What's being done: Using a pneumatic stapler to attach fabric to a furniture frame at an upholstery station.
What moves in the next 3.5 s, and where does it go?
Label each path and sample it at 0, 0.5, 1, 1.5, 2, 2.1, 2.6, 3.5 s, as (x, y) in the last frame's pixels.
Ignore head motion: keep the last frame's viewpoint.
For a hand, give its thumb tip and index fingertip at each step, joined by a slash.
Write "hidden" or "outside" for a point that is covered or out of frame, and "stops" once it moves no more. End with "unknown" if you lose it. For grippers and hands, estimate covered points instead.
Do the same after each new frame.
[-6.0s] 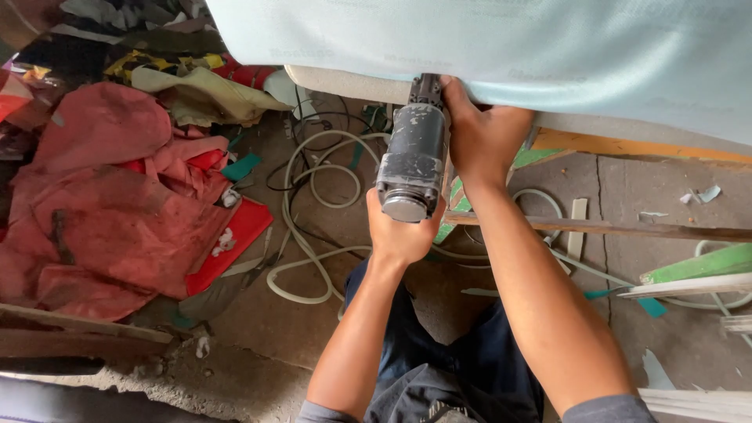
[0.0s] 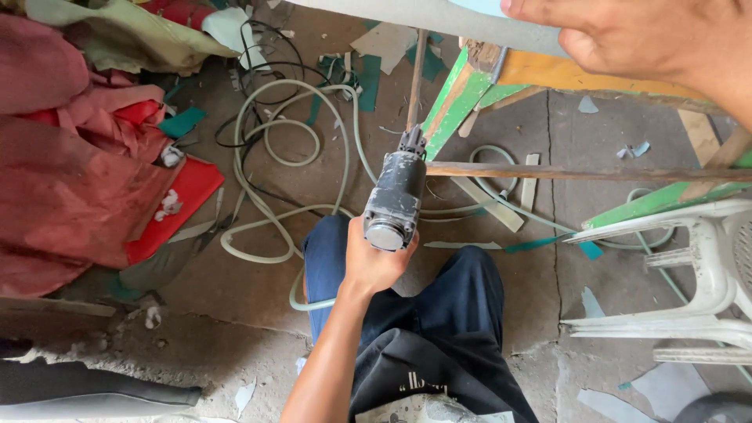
black pneumatic stapler: (397, 192) (414, 155) (432, 151) (492, 107) (495, 102) (497, 102) (475, 95) (450, 91)
light blue upholstery fabric: (482, 6) (467, 1) outside outside outside outside outside outside
left hand: (412, 232)/(393, 243) (442, 193)/(425, 207) (460, 192)/(447, 206) (498, 163)/(484, 159) (498, 150)/(484, 148) (503, 147)/(488, 145) (480, 146)/(473, 115) (451, 147)/(444, 134)
right hand: (581, 19)/(516, 6) (543, 21)/(526, 4) unknown

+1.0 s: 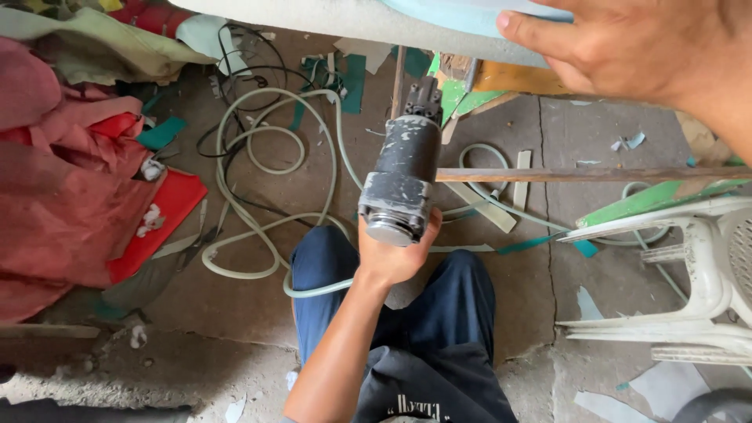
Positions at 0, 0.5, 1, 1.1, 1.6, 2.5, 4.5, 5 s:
black pneumatic stapler: (405, 167) (464, 121) (469, 114) (471, 115) (447, 108) (421, 103) (464, 195) (480, 193)
left hand: (437, 209)/(424, 225) (474, 180)/(458, 177) (475, 165)/(459, 163) (479, 162)/(463, 160) (454, 161)/(446, 129) (425, 162)/(417, 149) (471, 223)/(459, 249) (489, 229)/(472, 241)

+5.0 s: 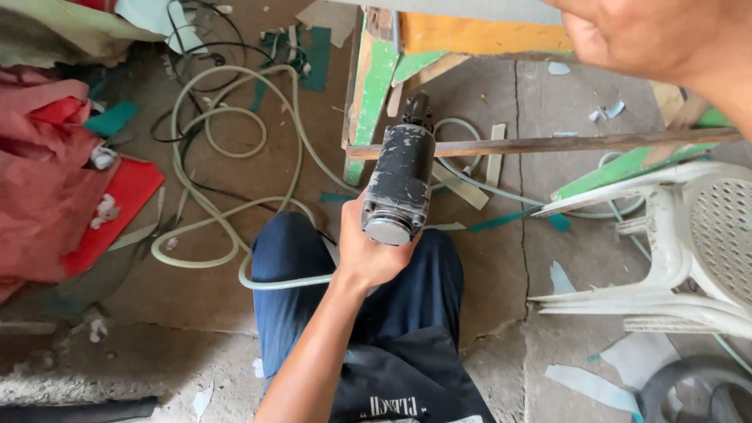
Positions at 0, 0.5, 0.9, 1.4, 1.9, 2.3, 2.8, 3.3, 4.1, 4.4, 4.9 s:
black pneumatic stapler: (401, 174) (428, 130) (461, 97) (481, 88) (459, 82) (442, 81) (418, 79) (405, 72) (396, 198) (386, 248) (404, 279)
left hand: (411, 212)/(395, 226) (449, 189)/(424, 206) (475, 160)/(457, 159) (495, 144)/(479, 115) (471, 142)/(458, 105) (455, 141)/(447, 98) (434, 142)/(421, 132) (418, 138)/(402, 136) (393, 254)/(387, 188) (384, 288)/(382, 233) (391, 310)/(405, 270)

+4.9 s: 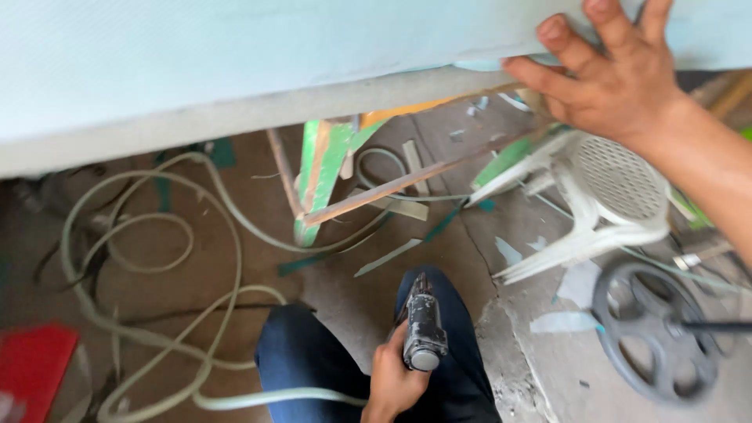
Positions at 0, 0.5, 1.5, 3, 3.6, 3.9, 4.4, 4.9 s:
black pneumatic stapler: (423, 323) (414, 330) (519, 303) (519, 286) (498, 227) (504, 149) (534, 131) (518, 134)
light blue upholstery fabric: (305, 45) (305, 45) (489, 33) hidden (509, 17) (446, 10) (427, 10) (418, 3)
left hand: (427, 357)/(417, 314) (419, 365)/(405, 351) (542, 316)/(538, 321) (533, 308)/(523, 281) (518, 255)/(511, 245) (519, 203)/(506, 174) (560, 174)/(521, 131) (539, 176)/(514, 148)
right hand: (539, 72)/(505, 58) (561, 123)/(602, 84) (571, 83)/(541, 86) unknown

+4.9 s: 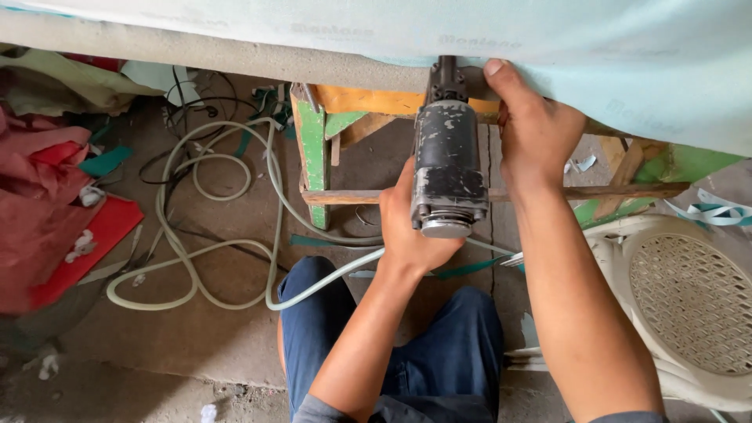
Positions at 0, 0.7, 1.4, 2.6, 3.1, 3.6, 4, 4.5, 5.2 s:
black pneumatic stapler: (448, 149) (439, 148) (406, 143) (364, 192) (414, 209) (431, 216) (451, 219) (540, 172) (549, 159)
light blue upholstery fabric: (505, 29) (487, 31) (501, 40) (596, 66) (682, 108) (698, 112) (711, 116) (638, 77) (628, 69)
left hand: (459, 205)/(444, 164) (448, 204)/(433, 164) (418, 200)/(410, 173) (392, 232)/(380, 247) (436, 247)/(426, 261) (448, 261)/(443, 267) (461, 267)/(452, 265) (545, 235)/(530, 189) (563, 213)/(538, 183)
right hand: (495, 67)/(502, 75) (497, 67)/(509, 118) (500, 69)/(509, 119) (578, 70)/(561, 82) (550, 75)/(555, 108) (674, 75)/(668, 88) (592, 82)/(596, 110) (585, 75)/(592, 113) (589, 73)/(599, 105)

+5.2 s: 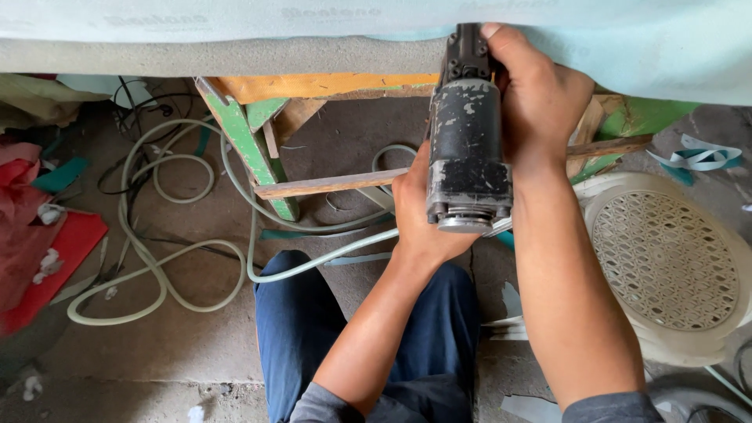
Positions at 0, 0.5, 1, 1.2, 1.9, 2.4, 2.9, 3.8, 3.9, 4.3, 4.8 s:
black pneumatic stapler: (466, 129) (453, 132) (433, 133) (431, 130) (401, 126) (386, 129) (375, 132) (482, 156) (496, 148) (519, 129) (515, 129)
light blue upholstery fabric: (529, 16) (504, 7) (486, 7) (490, 9) (567, 24) (541, 8) (749, 73) (649, 43) (641, 36) (625, 28) (632, 25)
left hand: (487, 187)/(459, 157) (476, 189)/(441, 136) (452, 193)/(425, 143) (448, 185)/(427, 151) (419, 187)/(401, 148) (401, 190)/(391, 170) (414, 189)/(400, 198) (490, 211)/(476, 186) (505, 208)/(489, 171) (530, 193)/(511, 161) (537, 184)/(507, 146)
right hand: (490, 26)/(503, 63) (488, 27)/(509, 75) (488, 30)/(502, 83) (492, 31)/(506, 86) (493, 28)/(506, 70) (492, 27)/(499, 73) (600, 19)/(596, 42) (573, 31)/(574, 34) (571, 31)/(586, 22) (568, 24)/(590, 22) (568, 24)/(576, 52)

